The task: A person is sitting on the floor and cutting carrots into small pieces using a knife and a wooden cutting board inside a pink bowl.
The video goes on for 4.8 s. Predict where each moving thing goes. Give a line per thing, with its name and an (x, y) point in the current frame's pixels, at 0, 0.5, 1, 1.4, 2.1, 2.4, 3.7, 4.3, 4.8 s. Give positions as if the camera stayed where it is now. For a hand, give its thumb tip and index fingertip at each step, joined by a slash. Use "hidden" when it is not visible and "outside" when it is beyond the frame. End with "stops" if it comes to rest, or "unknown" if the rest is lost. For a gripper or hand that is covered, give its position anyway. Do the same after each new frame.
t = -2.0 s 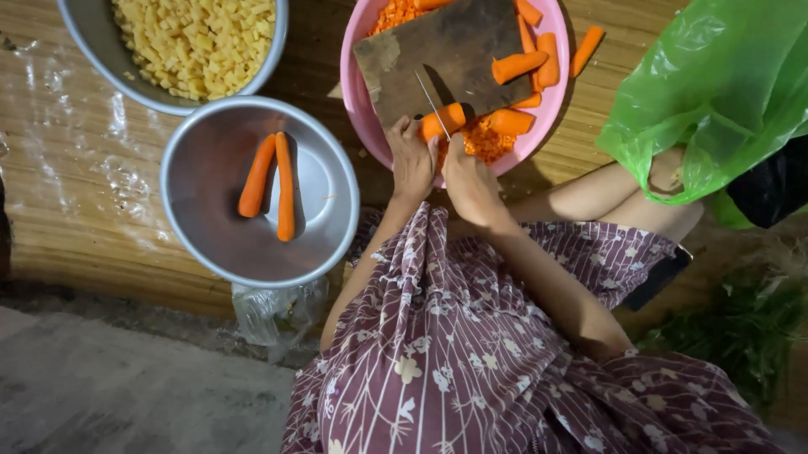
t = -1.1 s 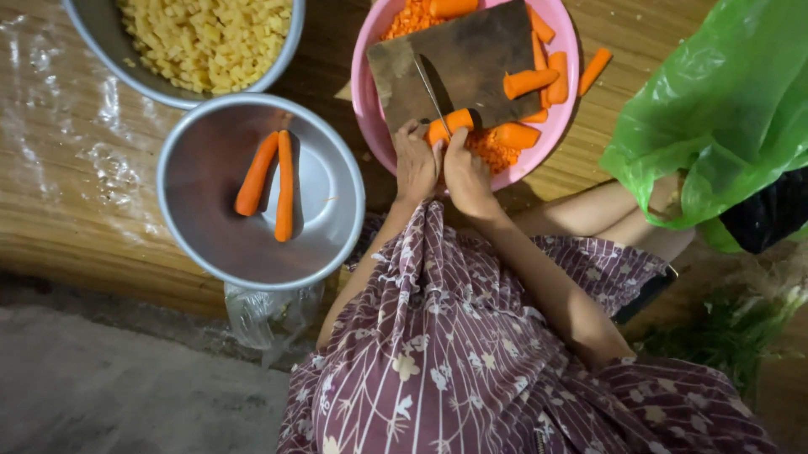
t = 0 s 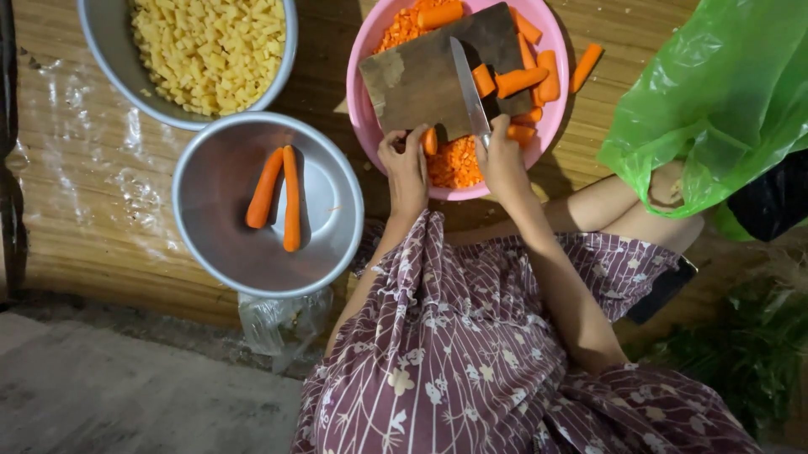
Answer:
kitchen knife: (472, 95) (472, 110) (515, 77) (489, 81) (509, 80) (512, 97) (456, 121) (425, 122) (424, 126)
thick carrot chunk: (429, 141) (441, 140) (485, 152) stops
long thin carrot: (292, 198) (292, 198) (292, 198) (289, 185) (443, 119) (461, 119) (429, 127) (441, 128) (438, 141)
left hand: (422, 148)/(424, 124) (438, 143)/(435, 120) (402, 125)/(401, 103) (304, 219)/(269, 218) (415, 168)/(399, 146) (422, 146)/(413, 128) (414, 141)/(403, 127) (429, 138)/(415, 145) (403, 141)/(426, 161)
right hand: (474, 141)/(490, 125) (478, 156)/(489, 143) (507, 126)/(513, 118) (482, 136)/(494, 128) (500, 134)/(507, 132) (501, 148)/(510, 143) (447, 155)/(463, 141) (447, 166)/(452, 149) (444, 169)/(455, 149)

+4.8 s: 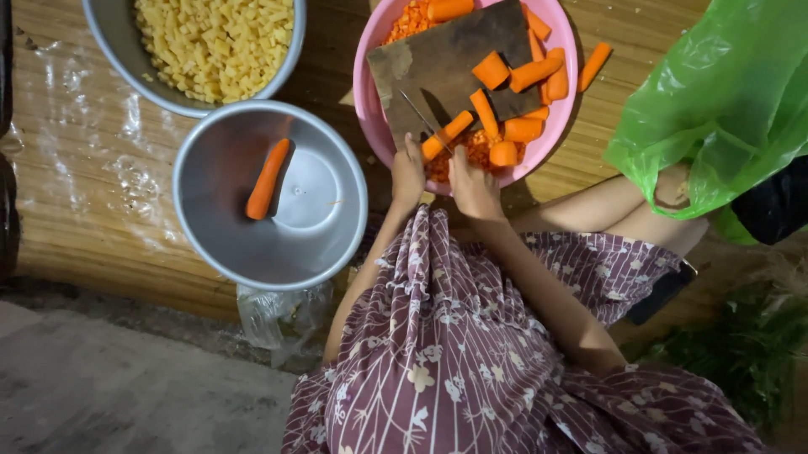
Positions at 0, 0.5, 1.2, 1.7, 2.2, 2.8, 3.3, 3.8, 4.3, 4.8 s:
kitchen knife: (428, 124) (483, 82) (505, 78) (502, 75) (457, 121) (438, 105) (432, 99) (446, 99) (452, 112) (431, 100)
long thin carrot: (442, 139) (407, 114) (457, 85) stops
thick tapered carrot: (268, 180) (268, 180) (266, 164) (393, 119) (436, 121) (436, 121) (434, 121) (452, 117) (430, 116) (419, 115)
left hand: (407, 138)/(429, 159) (401, 115)/(393, 109) (276, 186)/(240, 184) (408, 166)/(391, 137) (417, 146)/(397, 127) (405, 144)/(395, 129) (411, 142)/(391, 127) (425, 126)/(431, 140) (427, 135)/(421, 106) (406, 137)/(396, 121)
right hand: (446, 167)/(458, 147) (474, 135)/(492, 118) (486, 134)/(502, 118) (485, 135)/(495, 123) (454, 154)/(464, 136) (447, 157)/(456, 141) (448, 156)/(454, 129) (457, 146)/(464, 128) (450, 149)/(463, 132) (433, 150)/(448, 131)

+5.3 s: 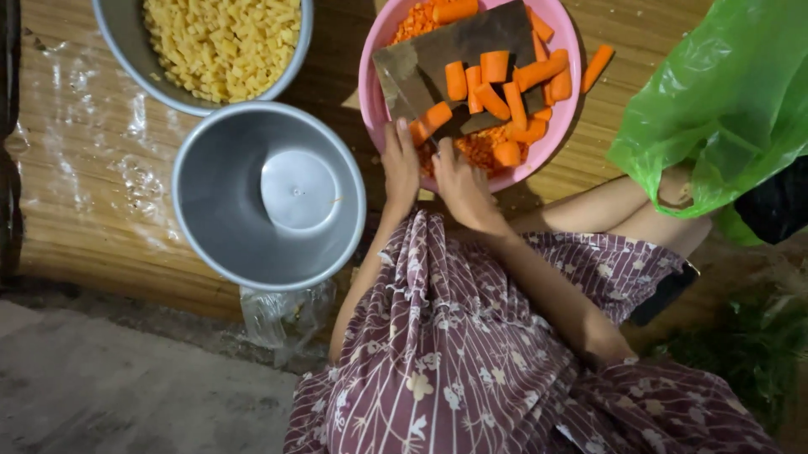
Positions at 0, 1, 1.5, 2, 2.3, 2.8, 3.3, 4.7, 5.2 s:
kitchen knife: (414, 116) (433, 110) (447, 130) (621, 67) (616, 57) (558, 94) (542, 146) (445, 128) (440, 133)
thick tapered carrot: (428, 124) (427, 141) (420, 130) (474, 136) (474, 136) (460, 145) (448, 155) stops
slender carrot piece: (596, 68) (596, 68) (596, 68) (596, 68) (595, 72) (583, 96) (572, 121) stops
pink plastic bowl: (470, 87) (470, 87) (470, 87) (463, 95) (472, 100) (481, 108) stops
left hand: (405, 120)/(402, 120) (407, 125)/(425, 135) (431, 137)/(417, 113) (434, 211)/(441, 184) (450, 195)/(461, 187) (492, 144)/(500, 136) (456, 168)/(444, 139) (445, 157)/(434, 150) (446, 161)/(435, 156)
right hand: (430, 160)/(443, 141) (438, 158)/(447, 139) (452, 177)/(461, 160) (589, 91)/(612, 87) (589, 89)/(608, 89) (542, 146)/(570, 130) (530, 187)/(538, 180) (464, 144)/(469, 176) (465, 185)/(468, 161)

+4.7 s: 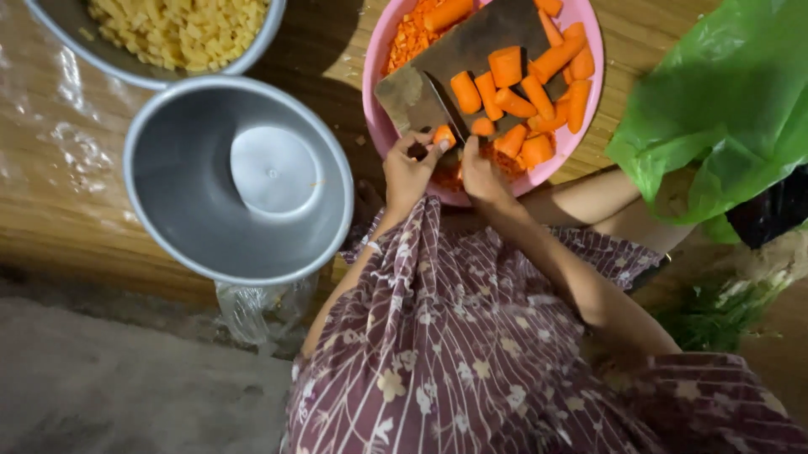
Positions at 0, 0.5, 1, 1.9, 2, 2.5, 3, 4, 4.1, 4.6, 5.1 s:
kitchen knife: (448, 113) (442, 119) (438, 124) (439, 132) (440, 131) (437, 120) (442, 123) (476, 121) (475, 121) (460, 127) (449, 127)
left hand: (447, 147)/(435, 138) (449, 152)/(436, 145) (448, 152)/(434, 145) (447, 157)/(435, 149) (449, 156)/(437, 148) (448, 155)/(436, 149) (451, 154)/(439, 146) (468, 153)/(441, 136) (460, 152)/(433, 140) (439, 172)/(425, 111) (454, 177)/(434, 139)
right hand: (470, 134)/(471, 166) (468, 178)/(471, 150) (464, 188)/(469, 158) (471, 161)/(455, 219) (472, 163)/(460, 205) (463, 180)/(465, 151) (455, 172)/(471, 155) (484, 170)/(495, 152) (482, 169)/(494, 151) (473, 177)/(482, 157) (466, 173)/(475, 155)

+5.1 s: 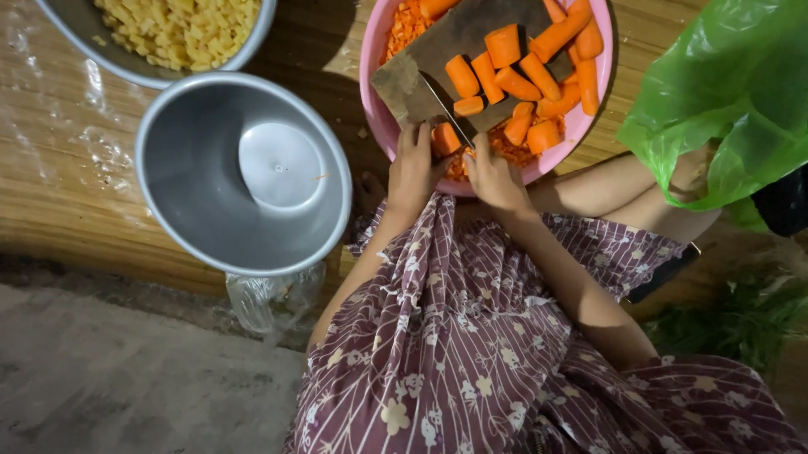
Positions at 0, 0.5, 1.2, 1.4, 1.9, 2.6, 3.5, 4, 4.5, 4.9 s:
kitchen knife: (447, 112) (444, 108) (442, 111) (439, 119) (435, 114) (430, 103) (433, 103) (426, 116) (430, 105) (439, 106)
left hand: (453, 164)/(432, 125) (455, 155)/(433, 131) (454, 164)/(439, 143) (451, 166)/(437, 143) (452, 161)/(437, 135) (445, 151)/(431, 123) (444, 153)/(435, 137) (444, 149)/(432, 132) (444, 145)/(439, 129) (445, 145)/(426, 121)
right hand: (465, 160)/(474, 141) (464, 161)/(467, 138) (461, 172)/(470, 140) (457, 175)/(469, 143) (459, 167)/(466, 145) (459, 149)/(466, 124) (455, 153)/(467, 132) (449, 167)/(456, 140) (448, 150)/(467, 136) (448, 157)/(466, 129)

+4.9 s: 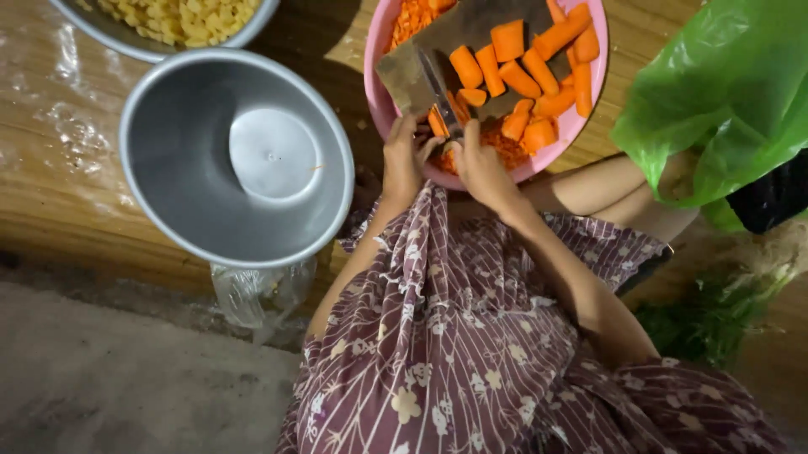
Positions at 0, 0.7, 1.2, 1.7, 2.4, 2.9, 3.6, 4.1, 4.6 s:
kitchen knife: (441, 98) (532, 99) (491, 110) (500, 101) (475, 112) (479, 112) (462, 98) (453, 97) (458, 105)
thick tapered carrot: (441, 120) (452, 106) (449, 105) (447, 105) (445, 108) stops
left hand: (446, 137)/(428, 112) (475, 108)/(453, 98) (455, 114)/(455, 103) (466, 131)/(442, 84) (463, 126)/(452, 92) (453, 128)/(438, 107) (456, 126)/(433, 83) (451, 128)/(438, 104) (453, 126)/(435, 113)
right hand: (448, 149)/(466, 122) (525, 153)/(544, 137) (498, 160)/(517, 139) (502, 154)/(519, 133) (484, 160)/(498, 137) (484, 157)/(496, 139) (477, 156)/(481, 128) (467, 152)/(475, 129) (479, 164)/(479, 143)

